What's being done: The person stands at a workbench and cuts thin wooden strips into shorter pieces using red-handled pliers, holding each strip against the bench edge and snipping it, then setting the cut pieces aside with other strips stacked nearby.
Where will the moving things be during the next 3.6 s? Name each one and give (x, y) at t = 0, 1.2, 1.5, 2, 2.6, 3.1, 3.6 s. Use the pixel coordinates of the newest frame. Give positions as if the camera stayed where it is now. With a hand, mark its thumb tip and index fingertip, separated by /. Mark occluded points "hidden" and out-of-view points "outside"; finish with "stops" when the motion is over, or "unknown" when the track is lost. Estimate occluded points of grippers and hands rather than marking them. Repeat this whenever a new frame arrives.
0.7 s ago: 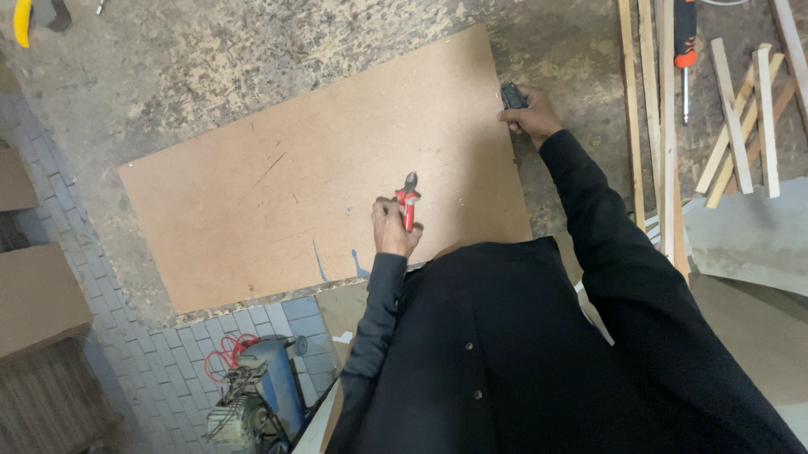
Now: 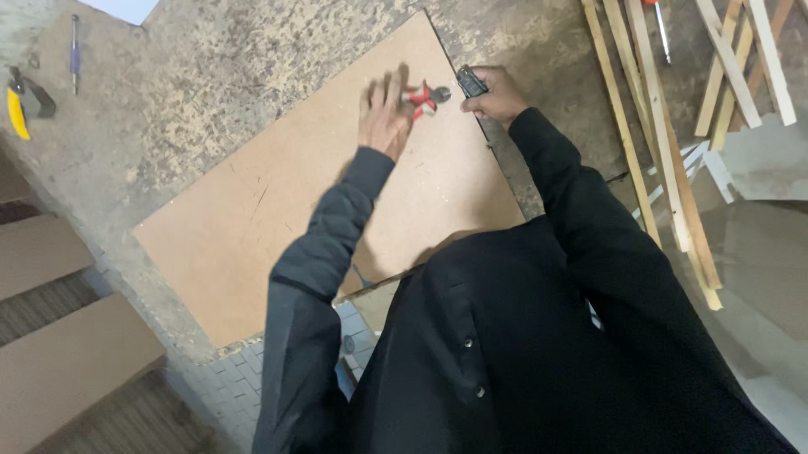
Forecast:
red-handled pliers: (425, 97) (370, 152) (368, 152) (372, 154) (318, 168) (390, 154) (411, 148)
small dark metal tool: (471, 83) (411, 132) (413, 130) (415, 127) (410, 124) (405, 125) (415, 106)
left hand: (416, 101)/(411, 93) (376, 177)/(367, 155) (371, 178)/(364, 155) (377, 185)/(369, 160) (364, 180)/(339, 161) (403, 157)/(395, 147) (421, 152)/(413, 134)
right hand: (452, 105)/(454, 90) (416, 136)/(394, 124) (415, 129)/(396, 119) (420, 124)/(400, 112) (413, 124)/(399, 102) (404, 121)/(390, 104) (413, 100)/(401, 81)

